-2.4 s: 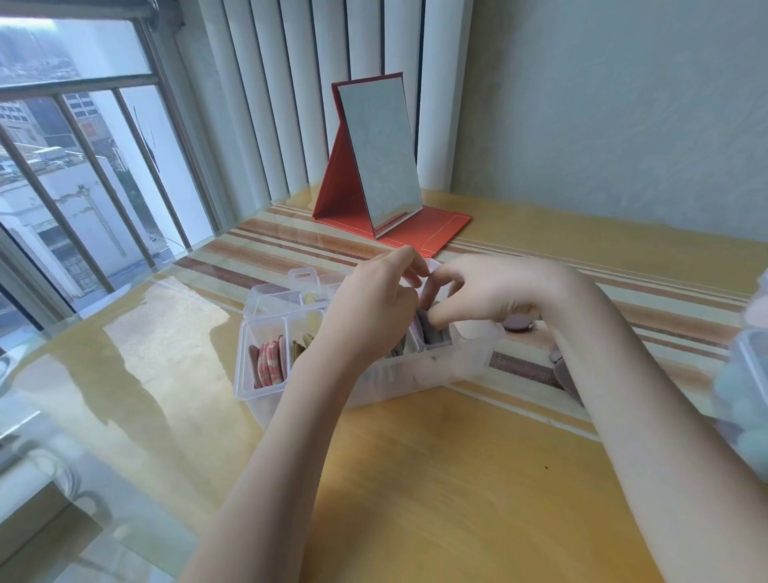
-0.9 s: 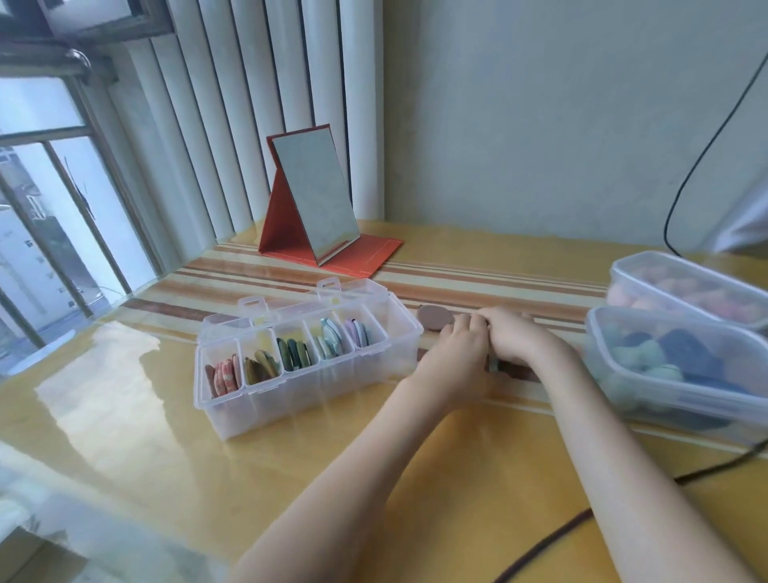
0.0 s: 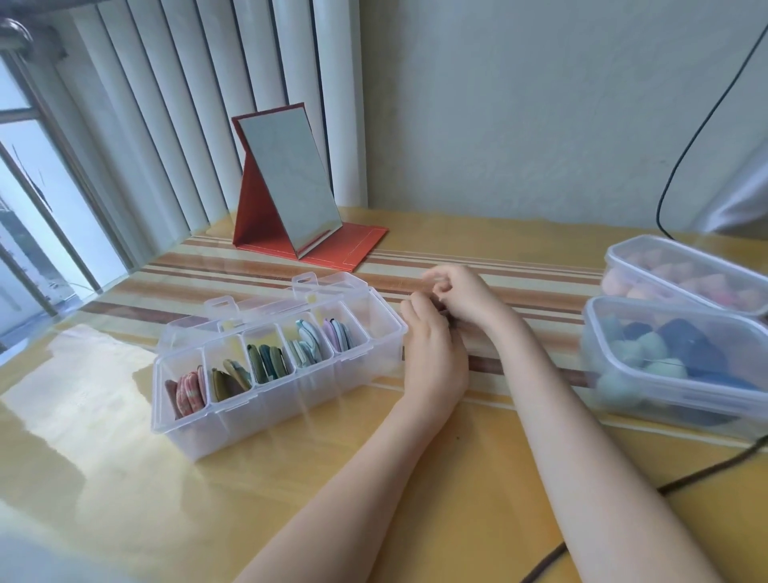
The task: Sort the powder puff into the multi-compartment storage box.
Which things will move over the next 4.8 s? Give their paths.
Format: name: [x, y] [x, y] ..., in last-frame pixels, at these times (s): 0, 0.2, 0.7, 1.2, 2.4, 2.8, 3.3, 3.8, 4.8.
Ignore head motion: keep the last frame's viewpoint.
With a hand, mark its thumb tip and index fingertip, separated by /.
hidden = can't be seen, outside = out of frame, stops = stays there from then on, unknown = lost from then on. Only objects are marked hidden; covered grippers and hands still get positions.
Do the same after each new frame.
stack of brown powder puffs: [439, 311] [418, 271] [342, 294] [356, 303] [346, 297] [339, 292] [338, 288] [351, 297] [362, 339]
round brown powder puff: [437, 298] [432, 247] [369, 330] [369, 334] [364, 331] [364, 331] [364, 331] [364, 331] hidden
brown powder puff with blue ribbon: hidden hidden hidden hidden [392, 293] [388, 315] [375, 324] [374, 332] hidden
left hand: [439, 324]/[438, 303] [433, 266]/[418, 250] [347, 270]/[327, 262] [350, 273]/[342, 274] [334, 274]/[338, 275] [321, 278]/[330, 271] [322, 271]/[330, 263] [334, 277]/[340, 269] [332, 295]/[349, 281]
right hand: [436, 291]/[417, 282] [428, 249]/[419, 244] [370, 325]/[370, 326] [366, 328]/[371, 335] [391, 270]/[418, 270] [383, 293]/[409, 286] [370, 320]/[371, 320] [381, 265]/[376, 272] [376, 310]/[366, 312]

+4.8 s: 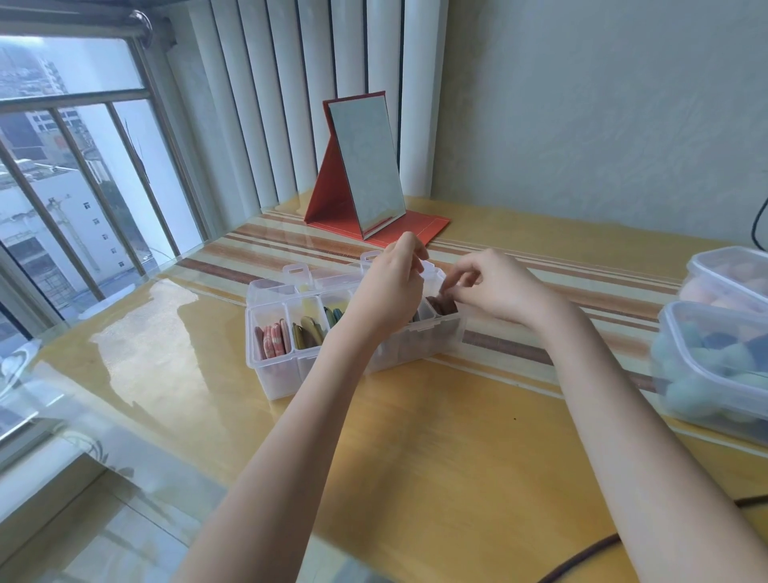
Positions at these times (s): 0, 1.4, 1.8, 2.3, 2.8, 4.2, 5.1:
clear compartment box with yellow handle: [354, 333] [441, 340] [443, 333] [473, 316] [473, 313] [473, 309] [458, 306]
stack of brown powder puffs: [443, 304] hidden [539, 313] stops
left hand: [403, 270]/[420, 259] [482, 278]/[515, 272] [354, 259]/[338, 274] [356, 241]/[387, 238] [388, 259]/[392, 279] [429, 319]/[387, 250] [553, 348]/[542, 286]
right hand: [443, 289]/[433, 290] [531, 316]/[525, 323] [543, 270]/[534, 283] [605, 259]/[556, 255] [591, 275]/[553, 283] [553, 292]/[551, 271] [579, 302]/[567, 297]

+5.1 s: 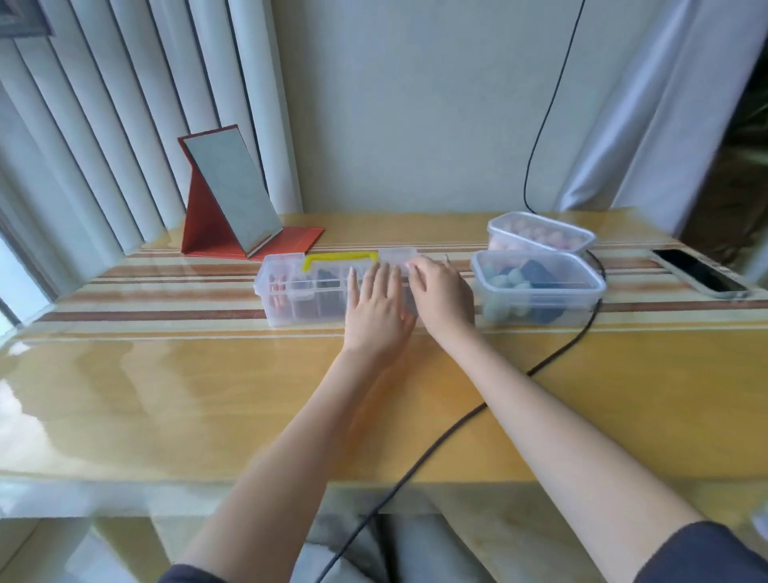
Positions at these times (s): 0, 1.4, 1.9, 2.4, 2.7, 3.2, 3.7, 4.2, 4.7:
clear compartment box with yellow handle: [340, 290] [308, 291] stops
clear tub of blue and green sponges: [536, 287] [458, 260] [435, 246] [419, 244] [415, 247] [378, 229] [369, 220] stops
clear tub of pink sponges: [540, 234] [536, 240] [538, 252] [516, 253] [515, 244] [467, 226] [451, 217] [447, 214] [447, 212]
left hand: [408, 299]/[391, 258] [463, 264]/[431, 245] [427, 259]/[426, 223] [464, 286]/[443, 241] [443, 269]/[442, 220] [402, 234]/[425, 207] [410, 229]/[410, 200] [406, 218]/[408, 199] [407, 215]/[403, 191]
right hand: [416, 262]/[410, 262] [563, 243]/[572, 234] [592, 251]/[587, 239] [568, 232]/[573, 223] [490, 232]/[496, 227] [438, 223]/[450, 212] [423, 212]/[435, 204] [422, 208]/[427, 202] [426, 203]/[421, 201]

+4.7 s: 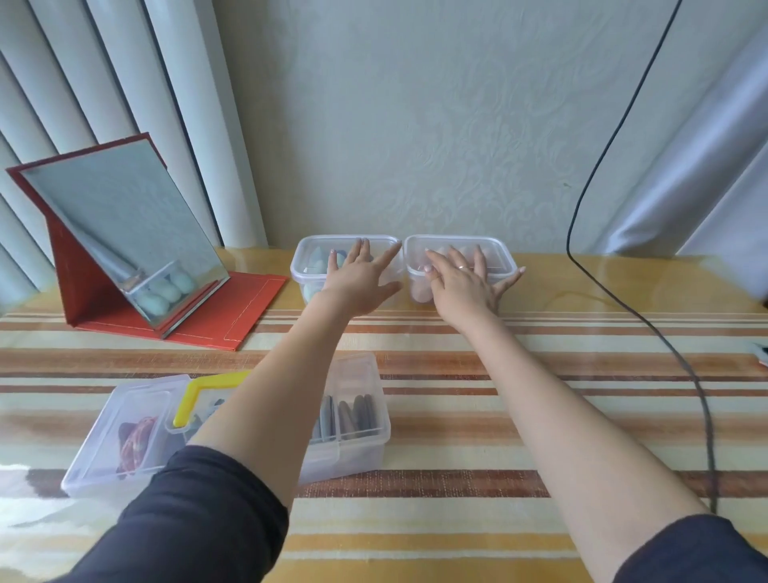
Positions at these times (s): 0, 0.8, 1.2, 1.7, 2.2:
clear compartment box with yellow handle: [230, 429] [281, 429] [361, 360] [397, 315] [398, 311]
left hand: [402, 278]/[398, 238] [234, 411]/[217, 349] [316, 378]/[309, 323] [357, 334]/[351, 292] [378, 344]/[371, 287]
right hand: [431, 262]/[424, 252] [342, 353]/[344, 356] [392, 346]/[401, 341] [439, 297]/[431, 291] [443, 298]/[435, 283]

